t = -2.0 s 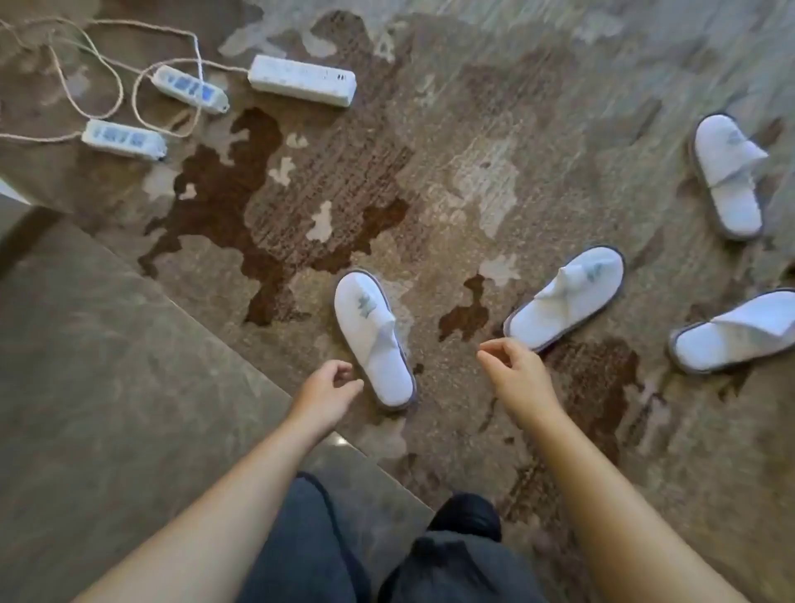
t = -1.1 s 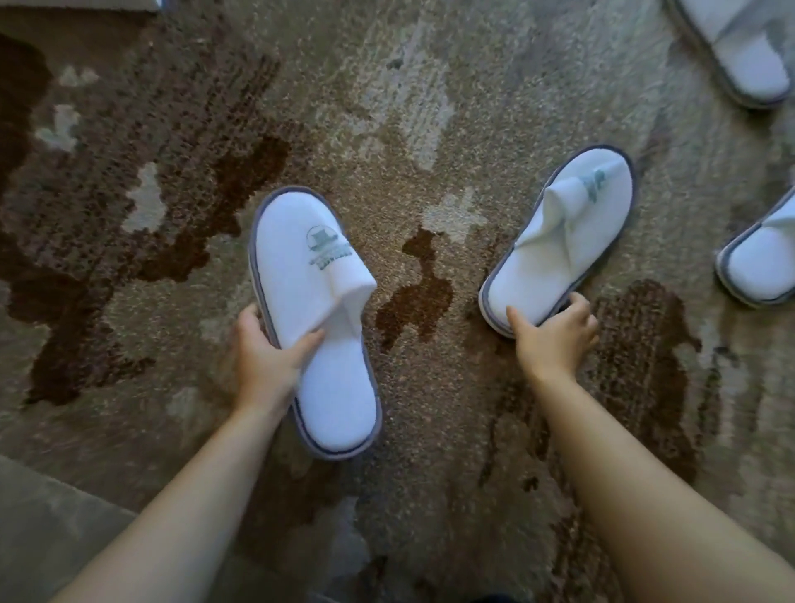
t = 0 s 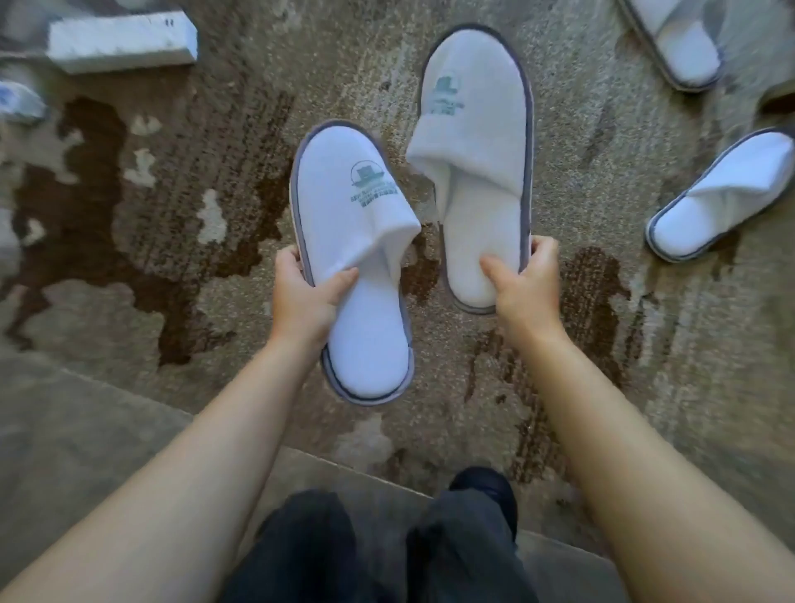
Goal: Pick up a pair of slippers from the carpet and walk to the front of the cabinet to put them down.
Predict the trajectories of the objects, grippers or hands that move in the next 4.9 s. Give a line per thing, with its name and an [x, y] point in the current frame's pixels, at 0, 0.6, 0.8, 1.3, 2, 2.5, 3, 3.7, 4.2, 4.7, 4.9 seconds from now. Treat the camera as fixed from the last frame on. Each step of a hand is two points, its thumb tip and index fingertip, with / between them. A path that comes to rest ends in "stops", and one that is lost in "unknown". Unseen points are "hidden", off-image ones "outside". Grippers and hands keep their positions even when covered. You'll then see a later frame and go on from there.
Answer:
white slipper with grey trim: [354, 261] hidden hidden hidden hidden hidden hidden hidden outside outside outside
white slipper with grey trim: [476, 168] hidden hidden hidden hidden hidden hidden hidden outside outside outside

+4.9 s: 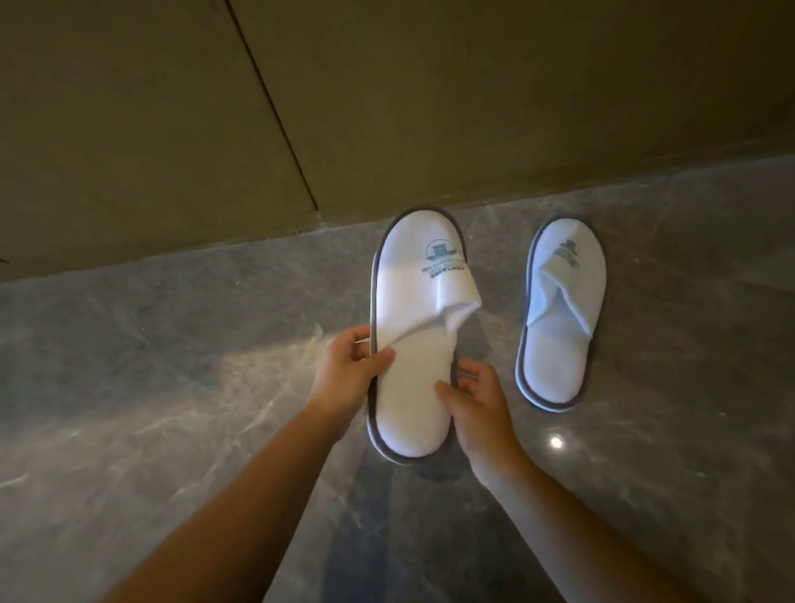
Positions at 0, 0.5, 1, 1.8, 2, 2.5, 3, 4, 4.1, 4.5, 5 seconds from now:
white slipper with grey trim: [417, 333] [371, 345] [355, 331] [345, 316] stops
white slipper with grey trim: [562, 313] [562, 313] [562, 313] [562, 313] [558, 307] [455, 308] [448, 301] [442, 301] [442, 301] [438, 289] [438, 289]
left hand: [391, 349]/[387, 331] [329, 424]/[292, 365] [324, 428]/[292, 367] [384, 417]/[370, 360] [380, 412]/[369, 359] [382, 408]/[370, 353] [382, 408]/[371, 353] [384, 411]/[373, 355] [385, 411]/[372, 355] [361, 406]/[346, 355] unknown
right hand: [432, 382]/[446, 362] [372, 398]/[405, 356] [341, 420]/[352, 359] [491, 391]/[547, 346] [505, 381]/[566, 350] [444, 394]/[473, 343] [437, 386]/[464, 340] [428, 388]/[457, 341] stops

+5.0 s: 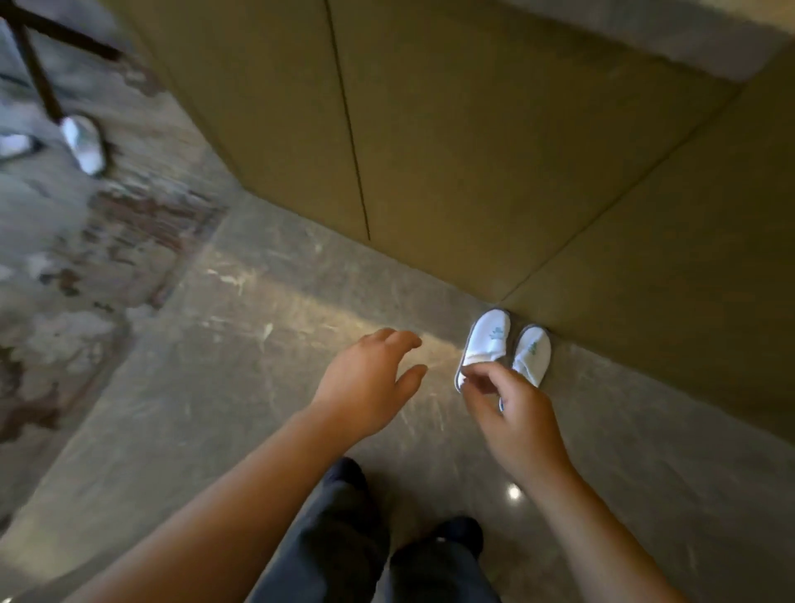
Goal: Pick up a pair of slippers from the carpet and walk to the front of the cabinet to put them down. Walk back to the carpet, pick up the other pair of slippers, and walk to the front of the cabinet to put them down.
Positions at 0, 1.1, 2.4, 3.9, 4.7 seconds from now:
white slipper with grey trim: [14, 145] [14, 145] [14, 145] outside [3, 155]
left hand: [427, 357]/[423, 325] outside outside [39, 154]/[17, 135] [42, 160]/[31, 150]
right hand: [458, 385]/[451, 375] outside outside [74, 168]/[88, 146] [66, 170]/[83, 149]

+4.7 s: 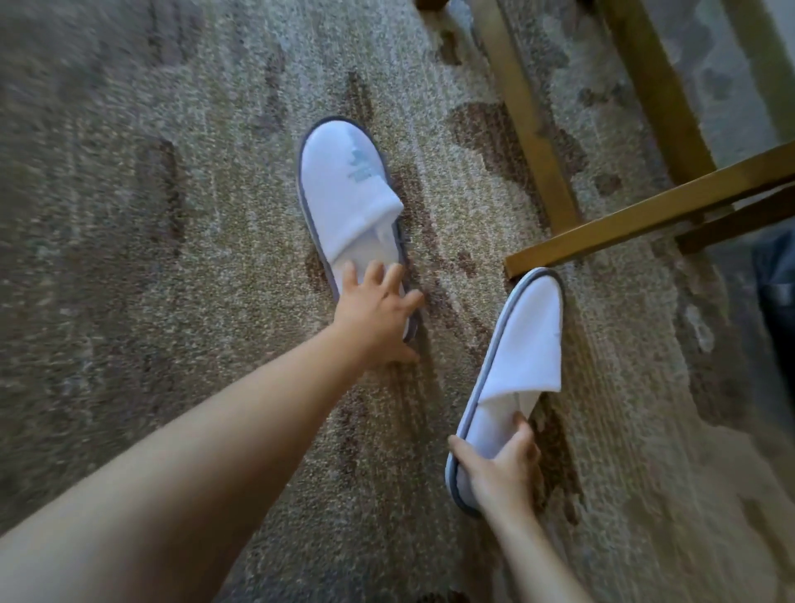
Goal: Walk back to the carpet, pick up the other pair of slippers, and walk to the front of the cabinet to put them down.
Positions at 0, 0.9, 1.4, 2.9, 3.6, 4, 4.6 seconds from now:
white slipper with grey trim: [355, 224] [282, 230] hidden hidden hidden hidden hidden
white slipper with grey trim: [511, 383] [409, 275] hidden hidden hidden hidden hidden
left hand: [422, 353]/[420, 286] [283, 344]/[201, 263] unknown
right hand: [445, 437]/[512, 408] [354, 370]/[420, 310] unknown

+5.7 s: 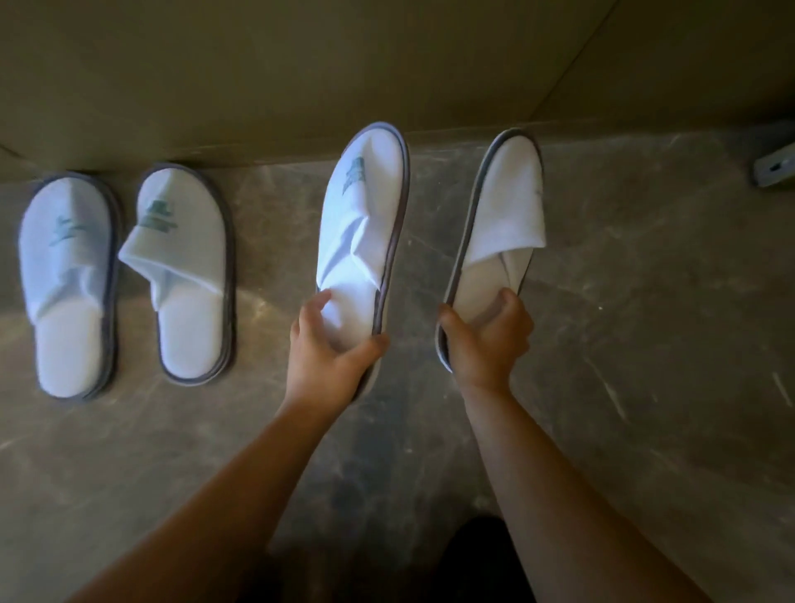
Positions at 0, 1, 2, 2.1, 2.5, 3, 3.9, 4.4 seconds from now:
white slipper with grey trim: [359, 255] [350, 273] [303, 258] stops
white slipper with grey trim: [496, 246] [499, 264] [499, 264] [499, 264] [499, 264] [499, 264] [406, 256] [404, 252]
left hand: [382, 333]/[330, 288] [333, 352]/[308, 288] [240, 347]/[223, 292] [240, 346]/[223, 292] [239, 346]/[221, 291] [332, 339]/[319, 279] [344, 346]/[332, 287] [342, 350]/[333, 286]
right hand: [436, 306]/[497, 287] [366, 310]/[384, 278] [277, 345]/[317, 286] [275, 345]/[317, 286] [272, 342]/[317, 285] [393, 326]/[445, 295] [388, 341]/[429, 289] [382, 336]/[424, 288]

